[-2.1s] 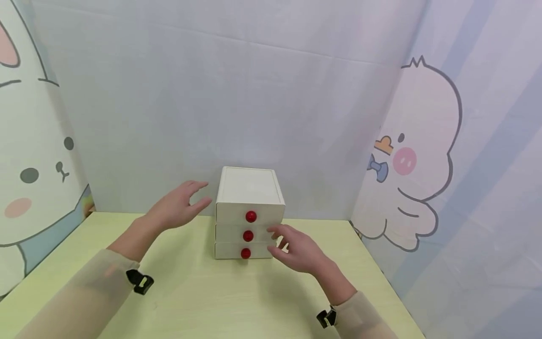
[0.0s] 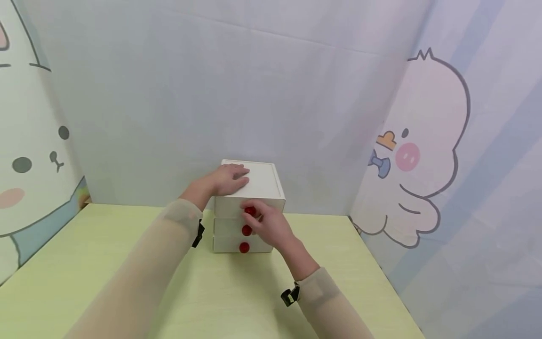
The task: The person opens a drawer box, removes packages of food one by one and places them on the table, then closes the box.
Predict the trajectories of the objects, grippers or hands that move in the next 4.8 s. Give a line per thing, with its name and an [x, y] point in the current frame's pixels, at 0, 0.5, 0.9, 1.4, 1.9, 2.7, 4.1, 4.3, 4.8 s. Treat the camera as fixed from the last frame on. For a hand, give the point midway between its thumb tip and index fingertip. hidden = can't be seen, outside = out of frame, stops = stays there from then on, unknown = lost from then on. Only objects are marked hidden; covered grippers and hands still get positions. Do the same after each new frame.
right hand: [241, 215] [242, 215] [242, 215] [242, 217] [242, 218] [242, 223] [242, 229] stops

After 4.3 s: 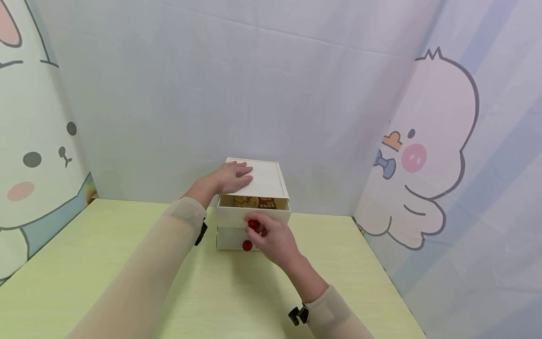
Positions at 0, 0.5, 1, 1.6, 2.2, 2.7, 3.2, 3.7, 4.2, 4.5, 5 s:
white top drawer with red knob: [252, 213] [252, 214] [259, 223] [259, 224] [259, 226] [260, 229] [260, 231] [260, 234] [260, 235] stops
right hand: [245, 228] [245, 229] [253, 240] [253, 243] [253, 247] [252, 250] [253, 254] [253, 257] [252, 260] [252, 262] [253, 267]

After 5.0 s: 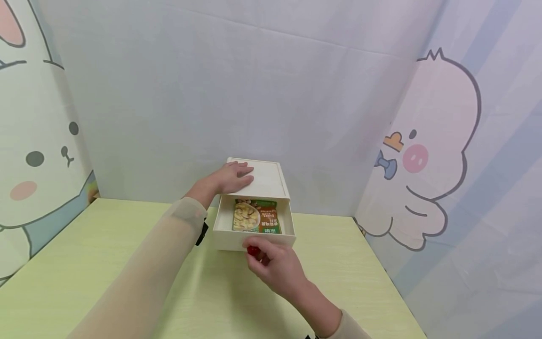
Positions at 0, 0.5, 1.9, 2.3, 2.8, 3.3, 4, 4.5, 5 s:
white top drawer with red knob: [253, 229] [254, 230] [254, 232] [258, 237] stops
green and brown soup packet: [256, 216] [256, 216] [256, 216] [256, 216] [256, 216] [256, 216] [256, 216] [256, 216] [269, 242]
right hand: [245, 256] [247, 260] [248, 269] [254, 279] [253, 284] [252, 285] [261, 230] [253, 241] [254, 244]

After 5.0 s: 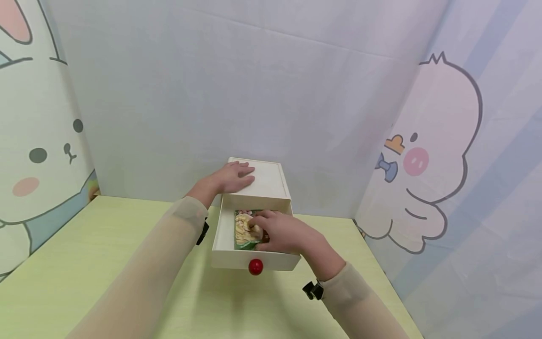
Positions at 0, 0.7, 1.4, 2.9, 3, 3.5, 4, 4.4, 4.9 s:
green and brown soup packet: [256, 230] [254, 222] [265, 207] [309, 199] [306, 201] [298, 223] stops
right hand: [251, 240] [257, 229] [276, 208] [316, 198] [313, 203] [299, 227] [290, 235] stops

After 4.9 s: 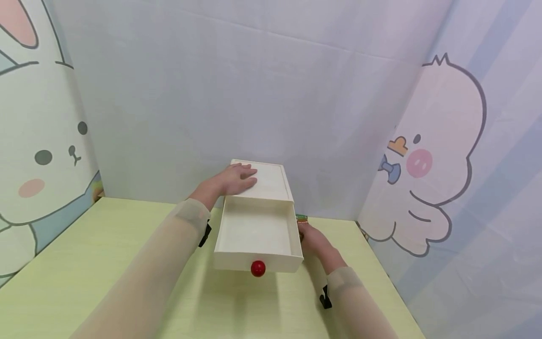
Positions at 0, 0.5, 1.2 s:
right hand: [294, 239] [300, 225] [307, 206]

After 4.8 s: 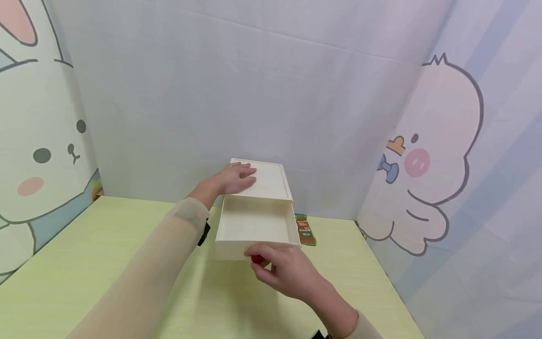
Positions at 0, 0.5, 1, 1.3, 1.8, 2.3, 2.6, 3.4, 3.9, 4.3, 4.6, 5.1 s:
white top drawer with red knob: [257, 231] [257, 226] [256, 222] [257, 221] [257, 218] [257, 216] [257, 214] [257, 211] stops
right hand: [250, 264] [250, 258] [248, 251] [248, 248] [249, 242] [249, 238] [248, 232] [248, 224] [249, 221] [248, 218] stops

